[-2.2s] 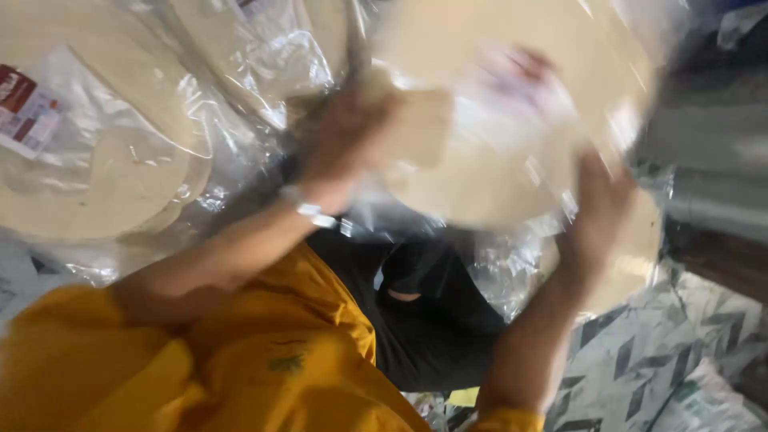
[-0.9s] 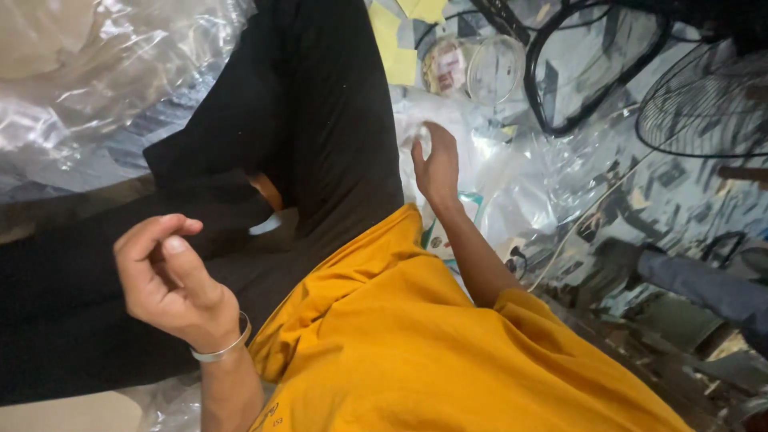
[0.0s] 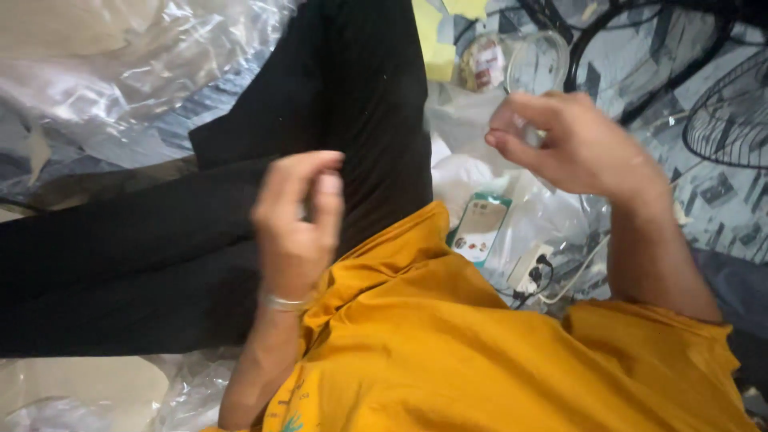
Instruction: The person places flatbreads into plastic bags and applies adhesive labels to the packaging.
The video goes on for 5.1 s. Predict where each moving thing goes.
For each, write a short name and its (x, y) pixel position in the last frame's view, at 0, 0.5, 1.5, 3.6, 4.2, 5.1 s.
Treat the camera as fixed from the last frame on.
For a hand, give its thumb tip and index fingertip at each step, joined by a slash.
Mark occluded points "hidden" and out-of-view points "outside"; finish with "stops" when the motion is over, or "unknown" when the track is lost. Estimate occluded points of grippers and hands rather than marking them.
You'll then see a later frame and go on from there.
thin clear plastic gloves: (468, 120) (403, 63) (373, 95) (396, 79) (356, 87) (356, 98)
left hand: (329, 172)/(332, 160) (376, 153)/(410, 110) (359, 135)/(375, 122) unknown
right hand: (497, 142)/(498, 136) (457, 75)/(452, 78) (459, 158)/(466, 149) (460, 46)/(443, 32) (406, 136)/(394, 136) (430, 140)/(428, 109)

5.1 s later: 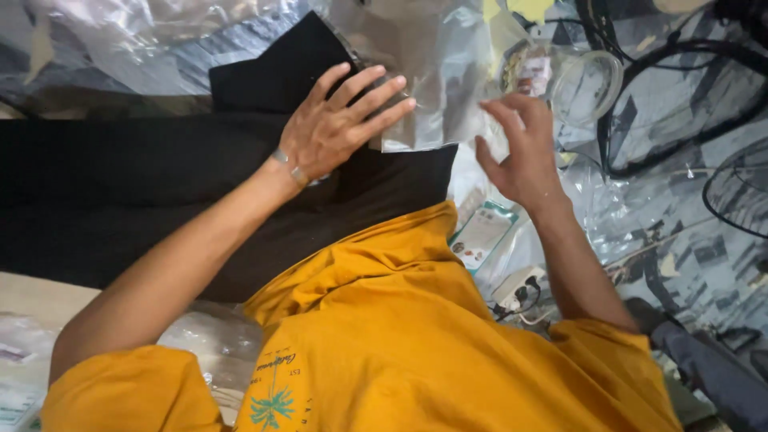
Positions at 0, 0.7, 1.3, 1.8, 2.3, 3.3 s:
thin clear plastic gloves: (420, 78) (412, 93) (416, 92) (426, 71) (405, 93) (449, 119)
left hand: (369, 116)/(414, 98) (375, 123)/(390, 118) (375, 121)/(386, 107) (376, 90)/(371, 92) (444, 225)/(459, 209) (413, 140)/(413, 126)
right hand: (480, 138)/(488, 106) (465, 125)/(447, 106) (468, 104)/(460, 95) (464, 117)/(463, 109) (435, 132)/(425, 116) (463, 110)/(482, 89)

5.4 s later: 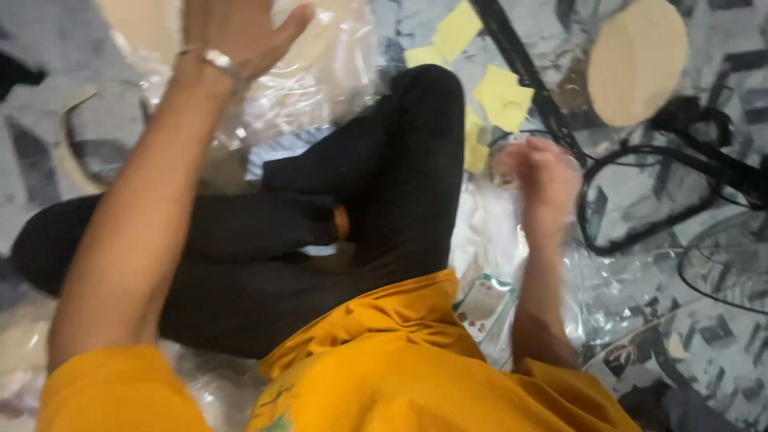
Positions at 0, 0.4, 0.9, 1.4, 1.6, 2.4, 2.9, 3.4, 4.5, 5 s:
red and white tortilla label: hidden hidden (581, 200) (452, 239) (446, 219) (422, 216) (413, 214) (407, 208) (276, 15) outside
left hand: (308, 14)/(275, 0) (355, 136)/(356, 91) (420, 241)/(424, 220) (448, 228)/(447, 203) (432, 242)/(426, 209) (446, 248)/(442, 225) (443, 243)/(439, 224) (436, 241)/(428, 222) (229, 58)/(220, 58) (199, 14)/(190, 9)
right hand: (541, 155)/(526, 141) (515, 173)/(512, 164) (583, 205)/(581, 209) (488, 230)/(497, 211) (476, 220)/(476, 220) (458, 234)/(453, 230) (451, 226)/(449, 225) (452, 229)/(447, 226) (350, 2)/(339, 27) outside

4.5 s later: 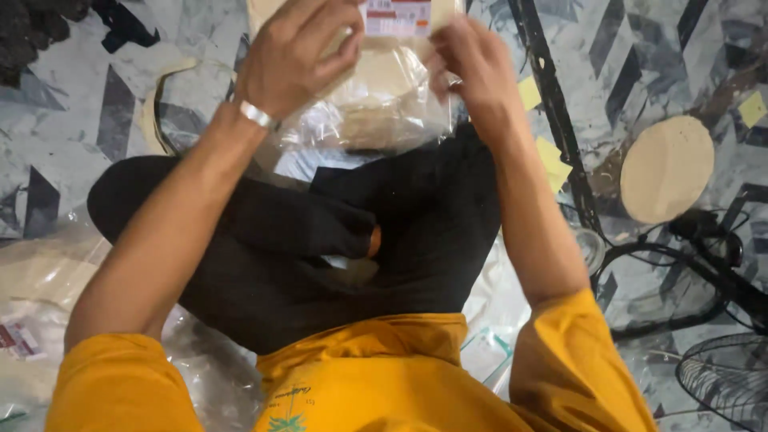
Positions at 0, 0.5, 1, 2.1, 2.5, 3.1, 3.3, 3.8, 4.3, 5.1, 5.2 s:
bagged round flatbread: (366, 60) (366, 60) (366, 60) (121, 170) (56, 286) hidden hidden hidden hidden hidden hidden
thin clear plastic gloves: hidden (363, 29) (363, 29) (121, 214) (43, 286) hidden hidden hidden hidden hidden hidden
red and white tortilla label: (396, 16) outside outside (75, 170) (17, 290) hidden hidden hidden hidden hidden hidden
red and white tortilla label: hidden hidden hidden hidden hidden hidden hidden hidden (596, 261) (411, 242) (428, 225)
left hand: (346, 38)/(342, 34) (326, 3)/outside (337, 4)/outside (76, 282)/(101, 256) (112, 336)/(93, 326) (179, 262)/(187, 252) (235, 230)/(242, 217) (356, 240)/(363, 226) (395, 243)/(401, 226) (419, 236)/(416, 229) (420, 244)/(410, 213)
right hand: (454, 24)/(436, 43) outside (400, 4)/outside (138, 124)/(147, 104) (66, 232)/(34, 212) (471, 197)/(468, 176) (666, 264)/(656, 258) (531, 223)/(536, 222) (603, 252)/(606, 252) (445, 244)/(444, 241) (453, 237)/(453, 236)

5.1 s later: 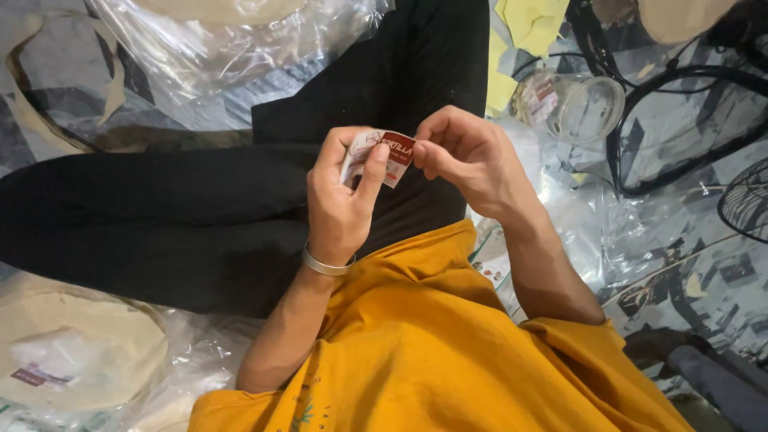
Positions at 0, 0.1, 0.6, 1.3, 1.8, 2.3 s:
red and white tortilla label: (379, 157) (389, 127) (348, 140) (351, 140) (350, 137) (342, 135)
left hand: (384, 146)/(379, 139) (381, 151)/(357, 117) (385, 155)/(374, 142) (387, 164)/(380, 149) (388, 160)/(377, 147) (388, 155)/(372, 140)
right hand: (421, 146)/(420, 144) (428, 134)/(428, 133) (414, 150)/(403, 149) (404, 158)/(400, 154) (399, 154)/(399, 151) (398, 147)/(395, 145)

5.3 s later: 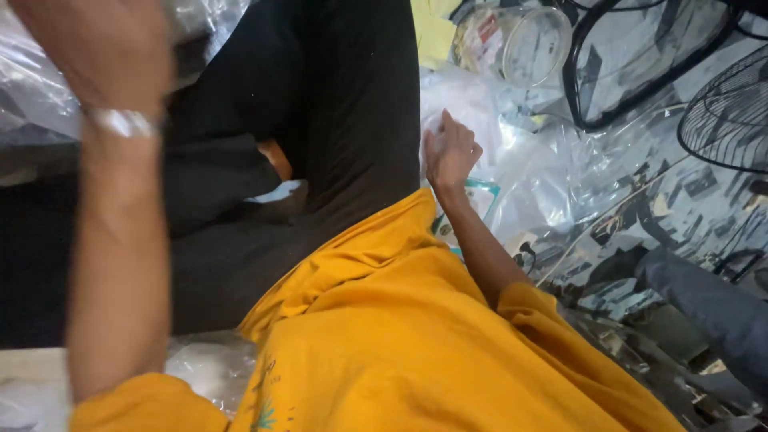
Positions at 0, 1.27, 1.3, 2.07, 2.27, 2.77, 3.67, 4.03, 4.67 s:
thin clear plastic gloves: (458, 114) (470, 109) (473, 115) (340, 66) (343, 69) (444, 26) (336, 29) (316, 42) (328, 62)
right hand: (428, 141)/(445, 117) (501, 83)/(503, 68) (510, 72)/(515, 58) (419, 100)/(414, 70) (413, 103)/(394, 87) outside outside/(405, 10) (343, 127)/(324, 92) (365, 97)/(352, 93)

